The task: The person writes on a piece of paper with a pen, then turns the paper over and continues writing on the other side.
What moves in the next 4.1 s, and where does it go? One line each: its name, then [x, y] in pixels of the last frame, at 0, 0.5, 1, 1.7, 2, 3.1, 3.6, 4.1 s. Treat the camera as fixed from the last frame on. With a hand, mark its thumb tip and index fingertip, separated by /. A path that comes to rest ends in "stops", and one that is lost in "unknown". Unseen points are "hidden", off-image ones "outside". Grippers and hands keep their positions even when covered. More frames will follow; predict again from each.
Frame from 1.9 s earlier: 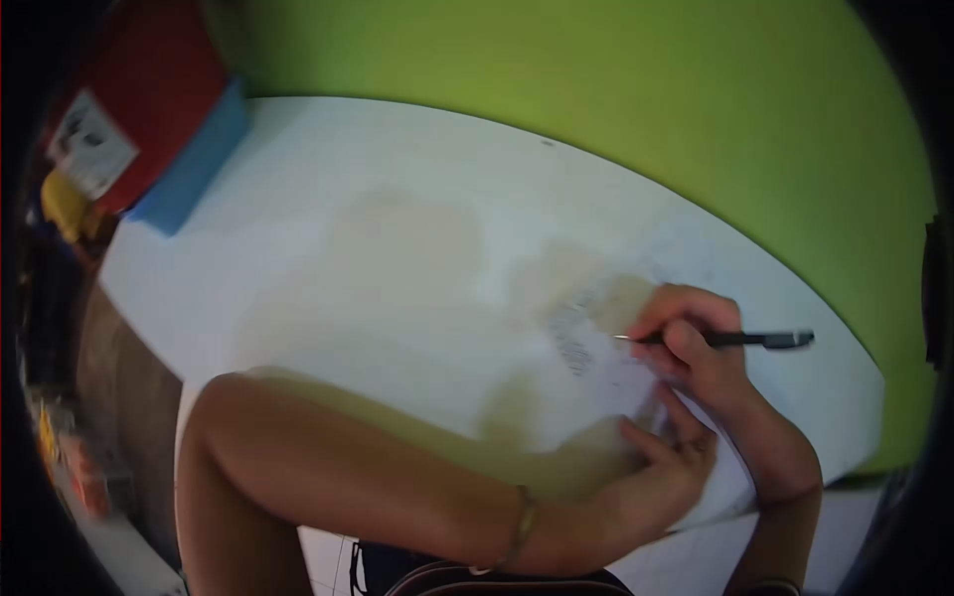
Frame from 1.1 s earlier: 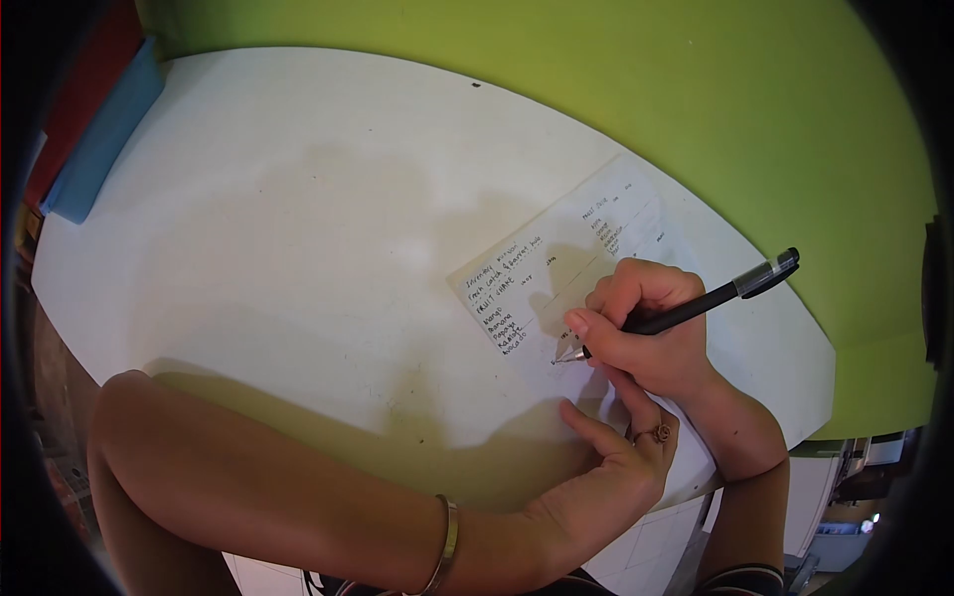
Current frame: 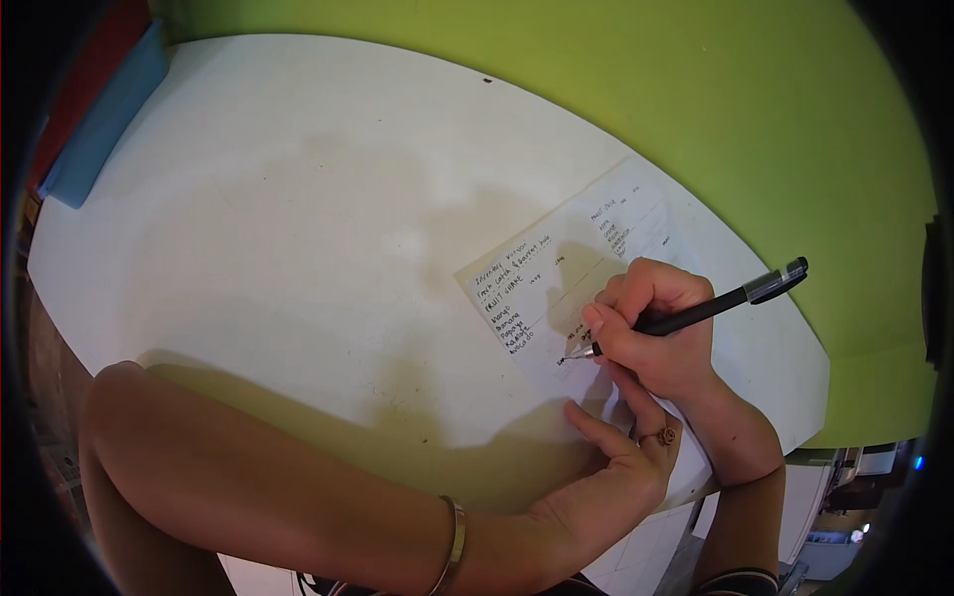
black pen: [695, 313] [695, 283] [686, 281] [687, 282] [690, 281] hidden hidden hidden
left hand: [587, 423]/[609, 392] [597, 403]/[620, 370] [586, 397]/[614, 364] [589, 393]/[615, 360] [592, 407]/[620, 369] [527, 409]/[554, 370] unknown
right hand: [582, 317]/[627, 334] [589, 280]/[630, 298] [581, 277]/[619, 298] [584, 273]/[623, 297] [578, 277]/[622, 298] [610, 251]/[639, 275] unknown

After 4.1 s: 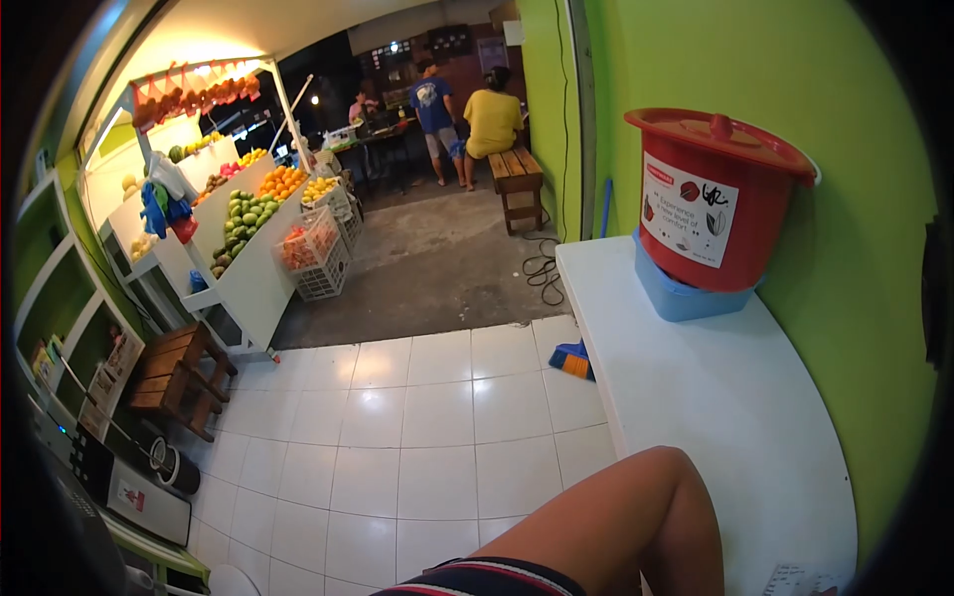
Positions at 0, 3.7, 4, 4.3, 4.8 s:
white paper with handwritten notes: [801, 581] [801, 581] [801, 581] outside [787, 579]

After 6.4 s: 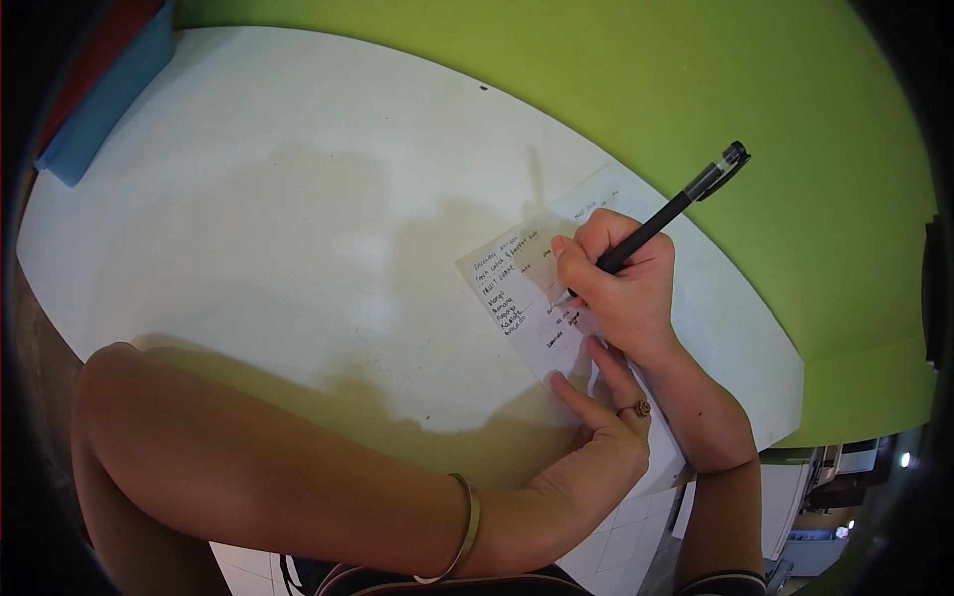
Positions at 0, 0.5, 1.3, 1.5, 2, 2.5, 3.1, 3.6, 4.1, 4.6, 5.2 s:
black pen: [651, 228] [653, 227] [653, 227] [654, 226] [654, 224] [658, 223] [666, 221] [666, 223] [666, 217] stops
left hand: [565, 416]/[601, 373] [563, 418]/[597, 375] [573, 417]/[608, 372] [573, 416]/[606, 371] [562, 416]/[593, 373] [580, 418]/[610, 372] [577, 412]/[617, 378] [585, 421]/[618, 380] unknown
right hand: [559, 247]/[600, 283] [563, 246]/[602, 279] [559, 247]/[604, 279] [558, 247]/[602, 277] [561, 247]/[605, 275] [563, 243]/[605, 275] [579, 241]/[619, 273] [575, 248]/[616, 278] [578, 239]/[617, 273] [581, 243]/[623, 271] [583, 242]/[626, 268]

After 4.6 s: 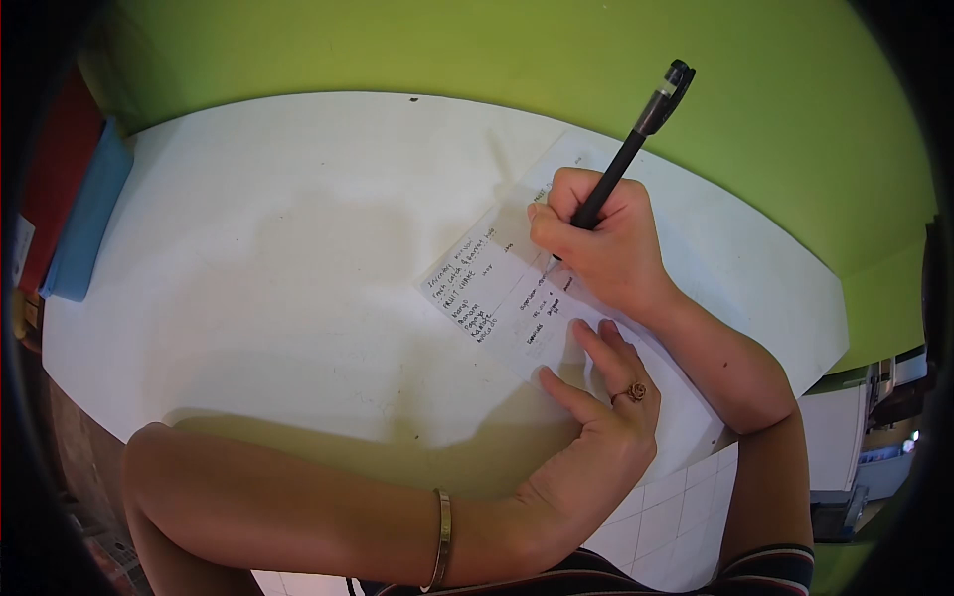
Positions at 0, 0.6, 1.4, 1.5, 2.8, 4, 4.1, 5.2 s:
black pen: [619, 165] [620, 161] [622, 156] [624, 156] [620, 155] [622, 150] [623, 149] [594, 182]
right hand: [533, 222]/[586, 238] [536, 220]/[590, 234] [543, 209]/[594, 226] [546, 213]/[598, 226] [548, 205]/[597, 223] [552, 198]/[599, 214] [553, 200]/[600, 216] [511, 257]/[571, 265]

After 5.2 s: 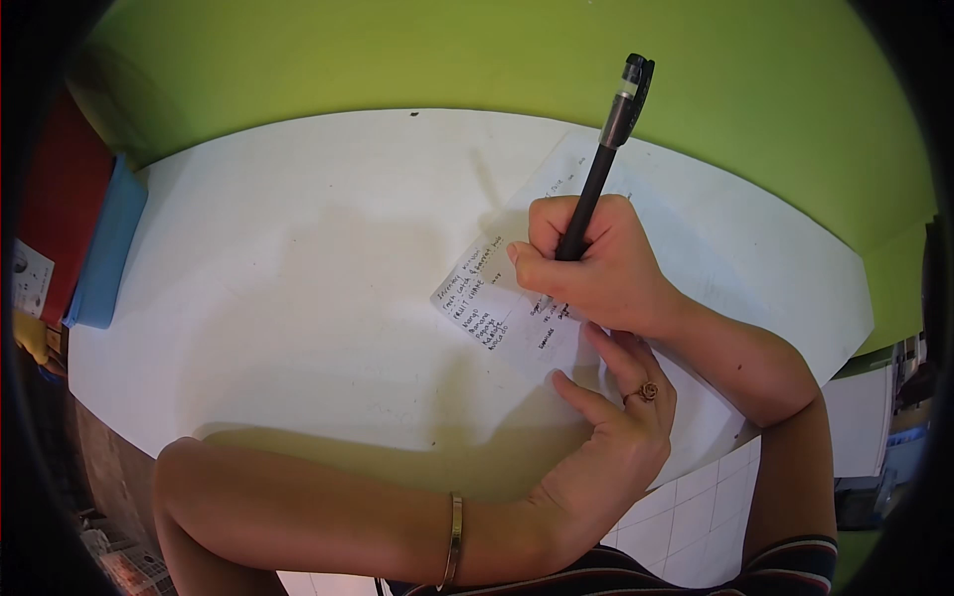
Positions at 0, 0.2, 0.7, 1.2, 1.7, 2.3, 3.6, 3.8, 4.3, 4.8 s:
black pen: [596, 177] [599, 177] [605, 175] [609, 175] [609, 174] [614, 173] [614, 168] stops
right hand: [516, 261]/[579, 266] [517, 261]/[579, 266] [517, 260]/[580, 268] [522, 259]/[580, 268] [523, 256]/[583, 266] [525, 251]/[585, 262] [532, 245]/[590, 250] [536, 247]/[591, 251] [538, 243]/[591, 248] [540, 241]/[595, 249]

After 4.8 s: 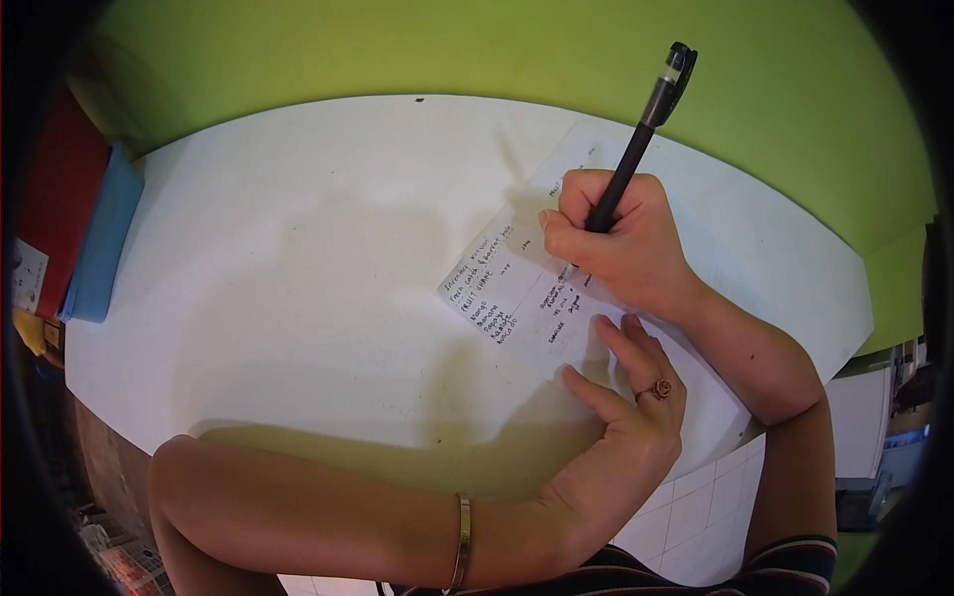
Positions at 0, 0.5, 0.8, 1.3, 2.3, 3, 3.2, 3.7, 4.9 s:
right hand: [549, 232]/[606, 241] [552, 228]/[606, 237] [553, 231]/[605, 236] [547, 223]/[605, 238] [556, 213]/[611, 225] stops

